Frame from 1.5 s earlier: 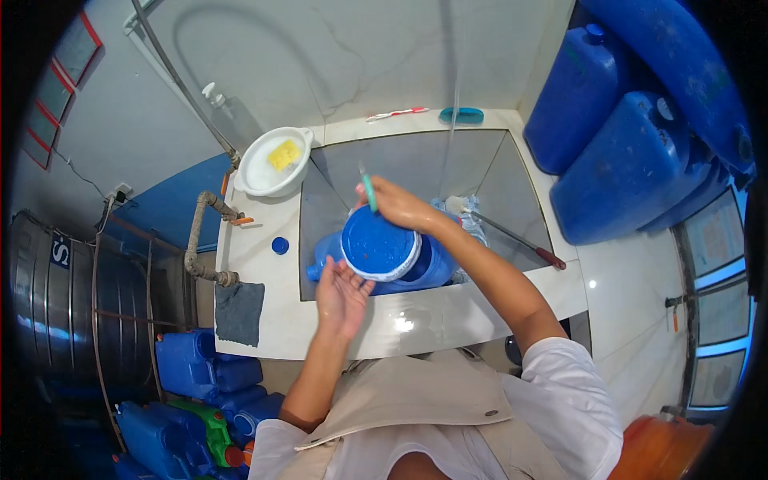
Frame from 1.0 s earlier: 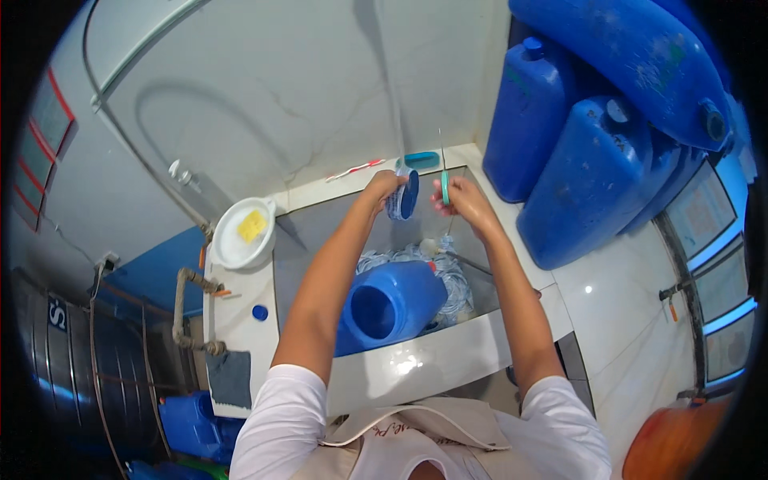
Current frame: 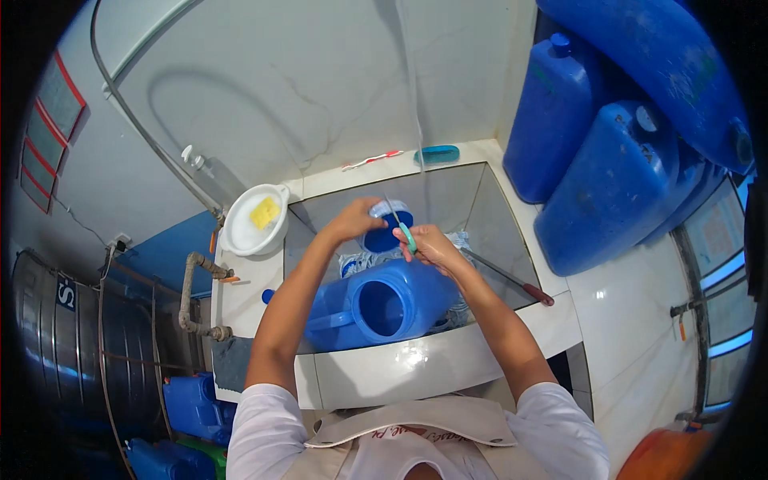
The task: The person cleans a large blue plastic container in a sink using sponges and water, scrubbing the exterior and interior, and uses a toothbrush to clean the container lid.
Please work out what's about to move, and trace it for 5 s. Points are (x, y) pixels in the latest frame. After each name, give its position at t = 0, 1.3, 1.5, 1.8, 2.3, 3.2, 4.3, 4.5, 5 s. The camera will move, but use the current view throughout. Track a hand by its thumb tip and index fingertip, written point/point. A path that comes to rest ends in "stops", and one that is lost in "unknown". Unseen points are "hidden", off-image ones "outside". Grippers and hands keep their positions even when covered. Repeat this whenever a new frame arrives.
round blue container lid: (386, 230) (263, 217) (276, 219) (299, 241) (303, 249) (314, 257) (283, 253) (282, 253) (269, 232)
teal-handled scissors: (402, 228) (331, 181) (331, 175) (323, 179) stops
red and white toothbrush: (373, 160) (373, 160) (373, 160) (359, 162) (275, 203) (286, 234) (290, 229) (296, 238) (300, 243)
left hand: (386, 222)/(391, 208) (257, 228)/(248, 219) (270, 231)/(260, 222) (294, 244)/(291, 232) (303, 255)/(300, 241) (306, 266)/(313, 247) (261, 266)/(267, 232) (265, 266)/(271, 235) (249, 246)/(260, 222)
right hand: (401, 229)/(408, 240) (353, 185)/(354, 177) (349, 178)/(351, 174) (375, 160)/(375, 158) (305, 192)/(305, 189) (365, 224)/(330, 221) (361, 239)/(326, 222) (358, 243)/(325, 225) (359, 258)/(331, 232)

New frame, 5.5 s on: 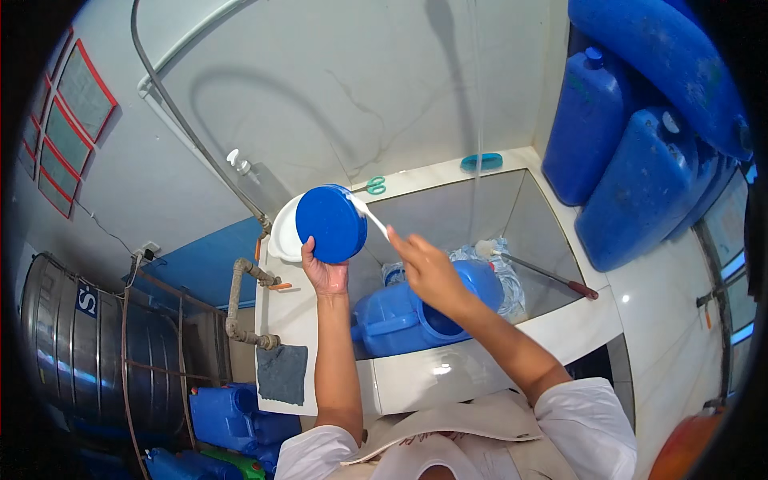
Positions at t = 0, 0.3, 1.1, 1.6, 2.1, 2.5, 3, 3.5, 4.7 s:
round blue container lid: (331, 223) (336, 207) (342, 199) (373, 215) (380, 222) (353, 228) (345, 229) (355, 232) (337, 258)
red and white toothbrush: (374, 220) (377, 222) (380, 209) (395, 232) (399, 241) (396, 244) (386, 245) (362, 230) (418, 176)
yellow sponge: (313, 218) (313, 218) (313, 218) (313, 218) (313, 218) (313, 218) (313, 218) (313, 218) (337, 239)
left hand: (310, 238)/(318, 219) (319, 225)/(326, 208) (325, 211)/(327, 199) (334, 206)/(354, 196) (340, 214)/(359, 204) (310, 230)/(349, 202) (310, 234)/(346, 203) (347, 239)/(365, 225) (326, 248)/(348, 237)
right hand: (410, 260)/(392, 230) (393, 262)/(386, 234) (401, 255)/(391, 227) (445, 245)/(413, 232) (447, 260)/(418, 242) (433, 264)/(406, 244) (420, 271)/(398, 246) (407, 256)/(380, 233) (333, 245)/(327, 231)

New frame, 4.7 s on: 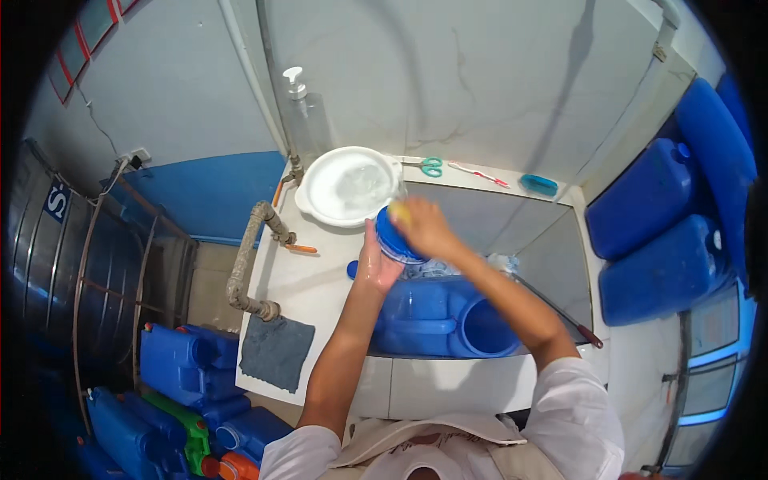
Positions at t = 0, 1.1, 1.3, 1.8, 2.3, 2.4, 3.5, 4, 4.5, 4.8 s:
round blue container lid: (398, 238) (343, 256) (347, 260) stops
yellow sponge: (400, 214) (462, 314) (491, 290) (518, 215) (545, 205) (540, 216) (550, 236) (518, 256) (480, 278) (481, 291)
large blue wide-mouth container: (442, 319) (442, 319) (451, 315) (491, 282) (501, 274) (501, 274) (495, 268) (492, 276) (476, 267) (461, 267)
left hand: (380, 219)/(407, 214) (370, 272)/(361, 251) (437, 330)/(433, 302) (524, 258)/(512, 245) (539, 258)/(528, 243) (534, 257)/(521, 242) (539, 236)/(518, 235) (540, 272)/(520, 260) (485, 240)/(459, 242) (461, 232)/(442, 245)
right hand: (391, 219)/(388, 200) (467, 323)/(465, 308) (485, 299)/(482, 291) (525, 219)/(524, 216) (544, 219)/(543, 215) (542, 217)/(539, 215) (548, 236)/(552, 230) (530, 232)/(526, 224) (482, 292)/(479, 270) (478, 302)/(475, 290)

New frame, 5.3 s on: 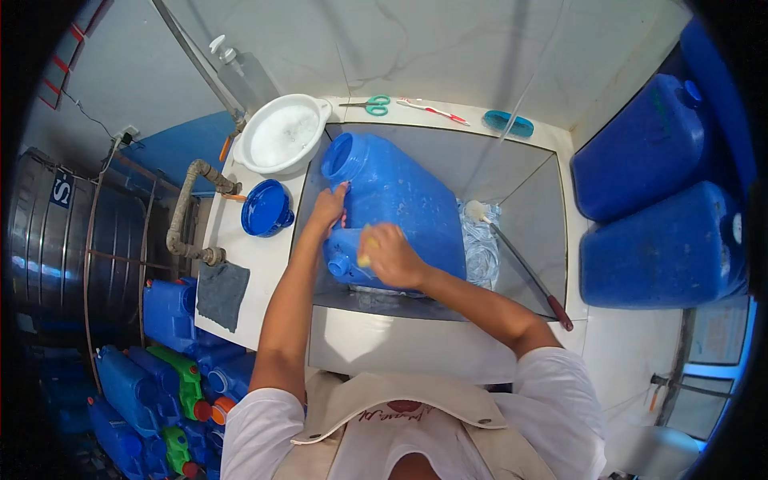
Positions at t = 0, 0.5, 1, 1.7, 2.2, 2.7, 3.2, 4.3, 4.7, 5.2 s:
yellow sponge: (366, 252) (423, 191) (470, 210) (423, 247) (415, 179) (401, 148) (418, 149) (406, 188) (402, 204) (413, 214)
large blue wide-mouth container: (394, 214) (397, 215) (404, 213) (381, 218) (417, 228) (416, 229) (403, 230) (424, 216) (410, 216) (409, 216)
left hand: (348, 180)/(345, 196) (346, 186)/(343, 201) (344, 187)/(340, 203) (331, 194)/(330, 211) (390, 203)/(382, 206) (393, 198)/(383, 188) (387, 207)/(376, 198) (411, 171)/(397, 170) (404, 167)/(389, 163) (405, 167)/(390, 163)
right hand: (382, 257)/(375, 249) (422, 210)/(420, 200) (449, 211)/(452, 211) (412, 251)/(424, 237) (418, 172)/(406, 172) (410, 162)/(417, 145) (430, 152)/(421, 154) (426, 197)/(419, 183) (419, 215)/(408, 203) (418, 221)/(409, 213)

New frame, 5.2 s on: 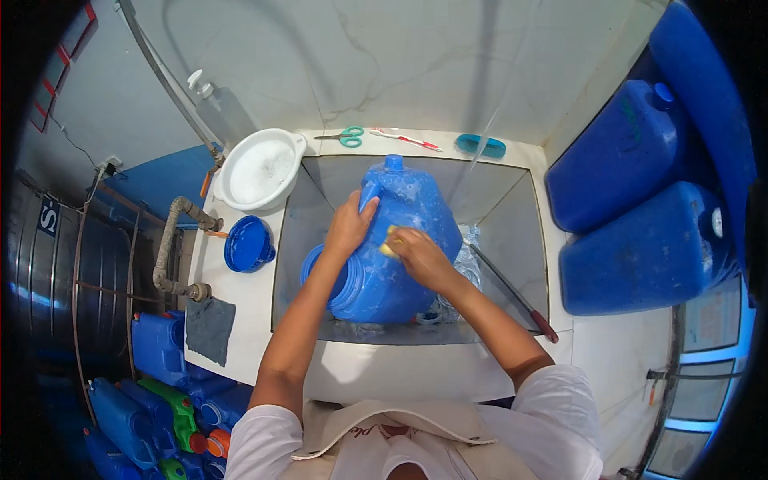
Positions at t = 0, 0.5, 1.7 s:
yellow sponge: (390, 244) (385, 220) (353, 181)
large blue wide-mouth container: (386, 246) (382, 255) (382, 262)
left hand: (379, 198)/(365, 194) (336, 209)/(330, 210) (345, 215)/(337, 211)
right hand: (396, 251)/(386, 243) (394, 232)/(394, 220) (355, 194)/(360, 174)

